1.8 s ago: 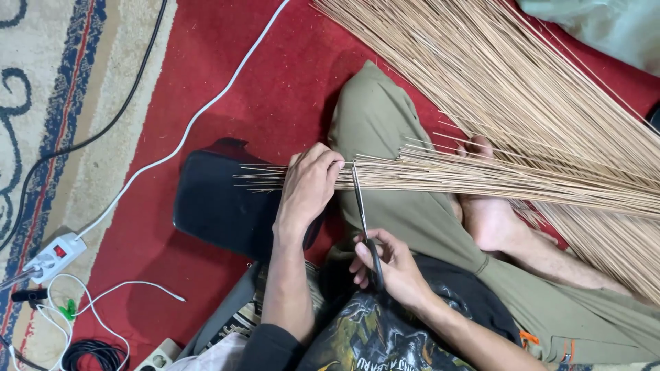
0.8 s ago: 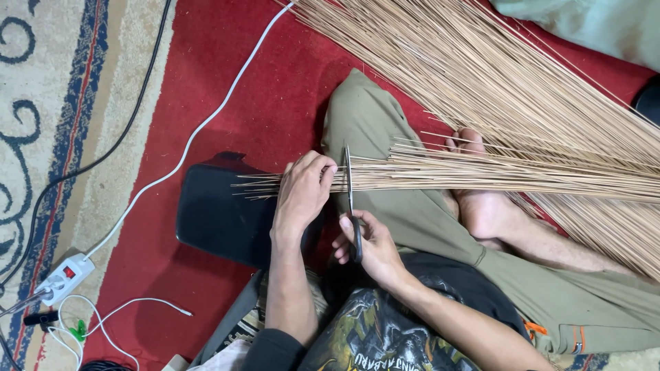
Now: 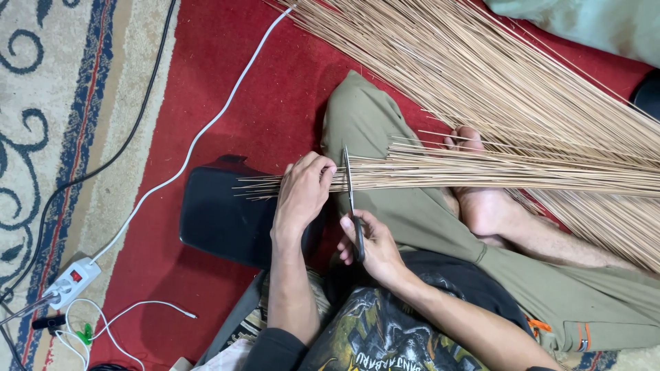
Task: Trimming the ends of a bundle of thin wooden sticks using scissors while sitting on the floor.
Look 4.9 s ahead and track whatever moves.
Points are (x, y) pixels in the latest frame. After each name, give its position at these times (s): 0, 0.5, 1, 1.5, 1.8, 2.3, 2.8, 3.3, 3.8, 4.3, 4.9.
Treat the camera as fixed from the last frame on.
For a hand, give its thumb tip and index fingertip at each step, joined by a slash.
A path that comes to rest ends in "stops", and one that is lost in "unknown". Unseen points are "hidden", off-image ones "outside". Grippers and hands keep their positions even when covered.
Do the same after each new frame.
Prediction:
black-handled scissors: (353, 209) (353, 210) (353, 211) (354, 212) (352, 215) (369, 202) (429, 179) (453, 201) (509, 224) (562, 234) (578, 225)
left hand: (334, 170)/(335, 171) (333, 170)/(334, 171) (333, 171)/(335, 172) (333, 171)/(334, 173) (332, 170)/(334, 170) (339, 169)/(340, 167) (390, 194)/(392, 193) (430, 220)/(430, 217) (458, 219)/(458, 217) (501, 216)/(503, 215) (496, 194)/(505, 192)
right hand: (345, 219)/(343, 223) (346, 220)/(344, 225) (345, 221)/(344, 225) (343, 226)/(345, 227) (340, 229)/(344, 228) (354, 219)/(360, 209) (406, 197)/(418, 179) (427, 218)/(443, 202) (480, 235)/(497, 223) (529, 236)/(551, 230) (546, 227)/(569, 222)

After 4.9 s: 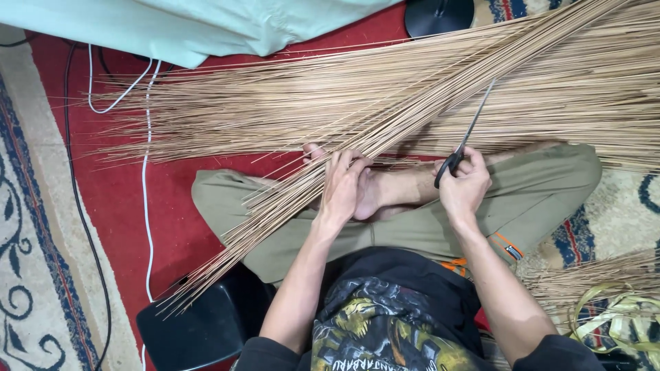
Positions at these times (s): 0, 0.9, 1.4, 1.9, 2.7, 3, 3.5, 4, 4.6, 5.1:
black-handled scissors: (462, 146) (438, 145) (406, 162) (319, 195) (263, 251) (266, 257) (270, 260) (271, 266) (267, 268) (256, 263)
left hand: (368, 171)/(374, 165) (342, 180)/(322, 158) (320, 191)/(301, 170) (272, 213)/(255, 195) (232, 234)/(239, 232) (229, 236)/(235, 232) (232, 237)/(234, 232) (226, 237)/(231, 233) stops
right hand: (440, 166)/(453, 149) (420, 164)/(434, 148) (386, 181)/(398, 166) (311, 222)/(318, 203) (258, 273)/(266, 256) (262, 277)/(271, 265) (265, 279)/(275, 268) (265, 281)/(275, 274) (260, 281)/(271, 277) (248, 274)/(261, 271)

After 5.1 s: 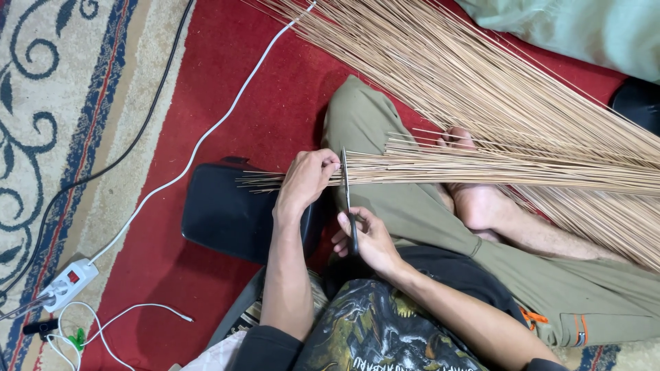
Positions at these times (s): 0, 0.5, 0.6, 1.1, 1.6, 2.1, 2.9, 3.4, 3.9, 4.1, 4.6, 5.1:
black-handled scissors: (349, 208) (349, 202) (349, 201) (350, 201) (351, 204) (355, 199) (425, 169) (466, 188) (524, 203) (543, 209) stops
left hand: (334, 168)/(339, 167) (334, 169)/(339, 167) (334, 169)/(340, 168) (334, 169)/(340, 168) (334, 169)/(341, 168) (336, 163)/(338, 162) (396, 190)/(401, 189) (442, 205)/(450, 200) (501, 212)/(511, 204) (515, 222)/(524, 211) (510, 229)/(521, 215) (497, 219)/(508, 211)
right hand: (342, 213)/(341, 217) (341, 206)/(341, 210) (342, 206)/(341, 209) (340, 209)/(340, 211) (340, 213)/(343, 214) (341, 214)/(347, 207) (400, 189)/(412, 175) (438, 206)/(453, 191) (495, 214)/(512, 203) (516, 219)/(533, 208) (525, 223)/(541, 211) (517, 222)/(533, 210)

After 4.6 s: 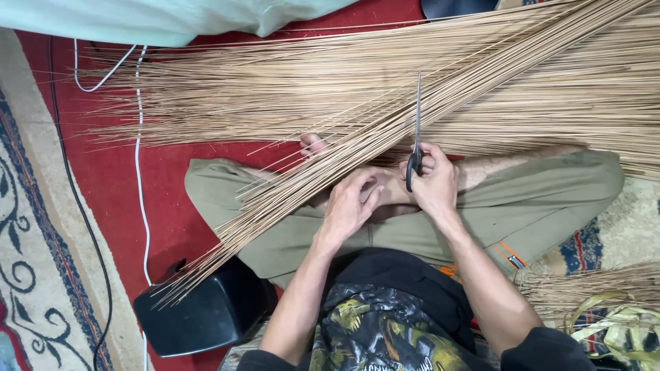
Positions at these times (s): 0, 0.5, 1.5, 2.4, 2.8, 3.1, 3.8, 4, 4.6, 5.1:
black-handled scissors: (417, 145) (410, 149) (288, 214) (273, 261) (278, 263) (277, 263) (271, 260) stops
bundle of thin wooden sticks: (353, 154) (353, 154) (340, 152) (347, 147) (346, 150) (343, 151) (339, 152) (338, 151) (336, 152) (333, 155)
left hand: (381, 190)/(384, 171) (360, 191)/(363, 179) (227, 227)/(223, 216) (234, 224)/(238, 221) stops
right hand: (405, 169)/(413, 148) (395, 174)/(404, 153) (284, 242)/(287, 221) (272, 281)/(275, 269) (276, 280)/(282, 273) (274, 278)/(280, 272) (265, 275)/(273, 268) (264, 276)/(271, 269) (260, 281)/(271, 271) (261, 280)/(272, 270)

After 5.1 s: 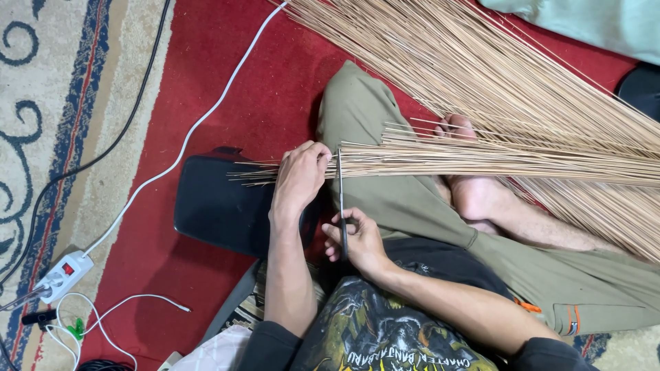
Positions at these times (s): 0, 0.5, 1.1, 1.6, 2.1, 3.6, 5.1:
black-handled scissors: (341, 212) (343, 214) (346, 210) (384, 172) (420, 170) (588, 222) (443, 182)
bundle of thin wooden sticks: (455, 159) (455, 158) (457, 158) (457, 159) (466, 161) (510, 175) (483, 162)
left hand: (328, 159)/(328, 161) (326, 159)/(327, 162) (324, 157)/(326, 159) (339, 162)/(340, 161) (380, 185)/(385, 183) (500, 196)/(503, 190) (372, 161)/(373, 154)
right hand: (325, 227)/(334, 223) (326, 229)/(335, 224) (329, 224)/(338, 220) (359, 191)/(374, 178) (391, 187)/(409, 171) (557, 230)/(578, 219) (425, 197)/(436, 182)

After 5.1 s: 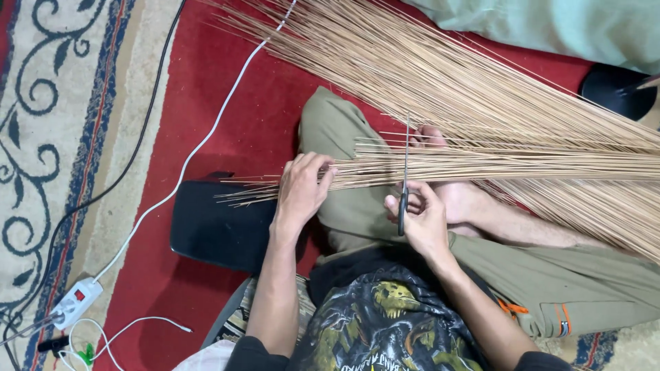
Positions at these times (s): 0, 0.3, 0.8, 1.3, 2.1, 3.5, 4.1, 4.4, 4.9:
black-handled scissors: (404, 185) (365, 198) (333, 217) (329, 231) (326, 219) (325, 211) (328, 214) (344, 200) (406, 179)
left hand: (334, 170)/(334, 164) (302, 171)/(304, 167) (303, 174)/(305, 172) (304, 171)/(306, 170) (303, 172)/(304, 173) (303, 172)/(305, 174) (302, 172)/(303, 173) (306, 174)/(308, 174) (360, 195)/(367, 193)
right hand: (388, 201)/(399, 186) (353, 211)/(360, 198) (322, 229)/(327, 222) (321, 241)/(324, 239) (318, 225)/(321, 228) (315, 219)/(320, 221) (313, 225)/(322, 224) (326, 215)/(338, 206) (379, 198)/(397, 184)

